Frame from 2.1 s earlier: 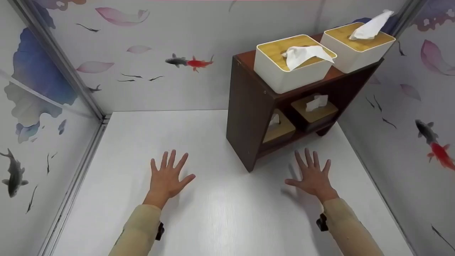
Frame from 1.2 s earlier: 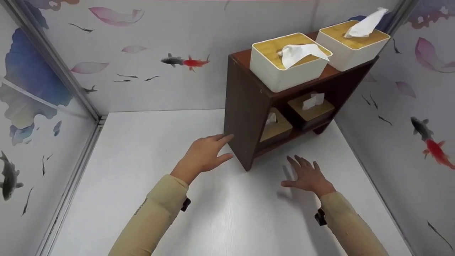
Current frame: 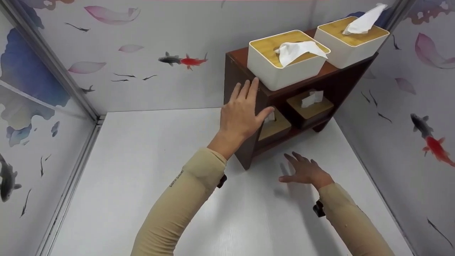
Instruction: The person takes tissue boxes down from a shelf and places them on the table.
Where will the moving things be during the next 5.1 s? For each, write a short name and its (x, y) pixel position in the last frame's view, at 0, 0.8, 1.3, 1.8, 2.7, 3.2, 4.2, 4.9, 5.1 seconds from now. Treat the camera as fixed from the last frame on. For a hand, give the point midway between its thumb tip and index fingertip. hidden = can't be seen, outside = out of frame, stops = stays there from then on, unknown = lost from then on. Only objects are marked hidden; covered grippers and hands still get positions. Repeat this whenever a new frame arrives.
dark red wooden shelf: (286, 100) (286, 100) (285, 98) (282, 96) (271, 94) (264, 92) (249, 94) (238, 94) (238, 94)
left hand: (268, 95) (266, 92) (263, 90) (253, 88) (221, 81) (204, 79) (186, 79) (172, 81) (171, 81)

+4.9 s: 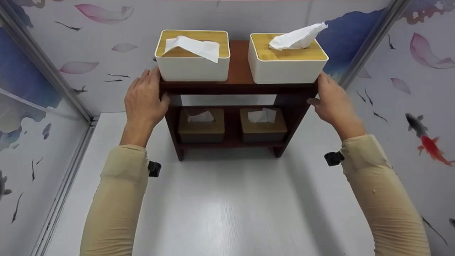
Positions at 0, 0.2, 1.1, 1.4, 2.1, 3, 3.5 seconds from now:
dark red wooden shelf: (235, 95) (235, 95) (220, 95) stops
left hand: (167, 82) (165, 82) (147, 82) (147, 83) (154, 78) stops
right hand: (314, 88) (313, 89) (297, 89) (297, 90) (297, 88) (303, 44) (285, 41)

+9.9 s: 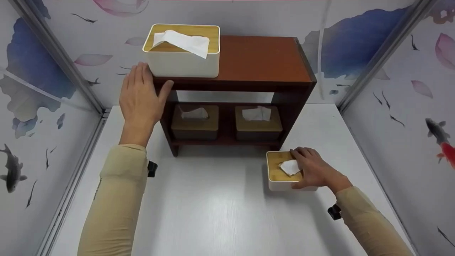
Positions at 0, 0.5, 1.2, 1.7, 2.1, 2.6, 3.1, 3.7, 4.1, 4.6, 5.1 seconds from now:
white tissue box with bamboo lid: (291, 170) (306, 174) (316, 175) stops
right hand: (293, 168) (307, 172) (316, 174) (319, 173) (318, 172) (301, 165) (284, 165) (255, 156) (239, 143) (227, 124) (227, 102)

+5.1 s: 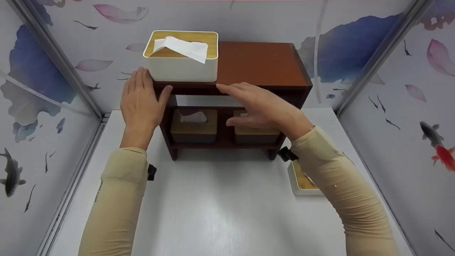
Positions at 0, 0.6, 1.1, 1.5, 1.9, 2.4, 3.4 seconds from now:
right hand: (225, 106) (226, 71) (213, 60) (205, 54) (199, 56) (197, 56) (198, 61)

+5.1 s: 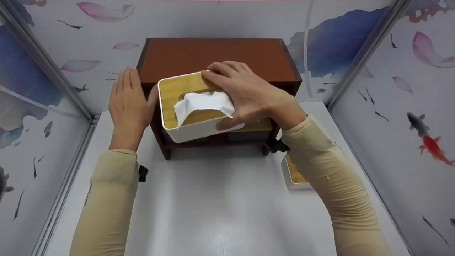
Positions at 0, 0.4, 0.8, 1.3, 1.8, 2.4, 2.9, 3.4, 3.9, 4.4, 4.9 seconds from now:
white tissue box with bamboo lid: (203, 105) (208, 122) (213, 129) (219, 140) (226, 156) (241, 170) (250, 175) (255, 173) stops
right hand: (212, 103) (217, 120) (220, 128) (226, 140) (232, 155) (245, 168) (254, 174) (259, 172) (262, 174) (263, 174) (261, 179)

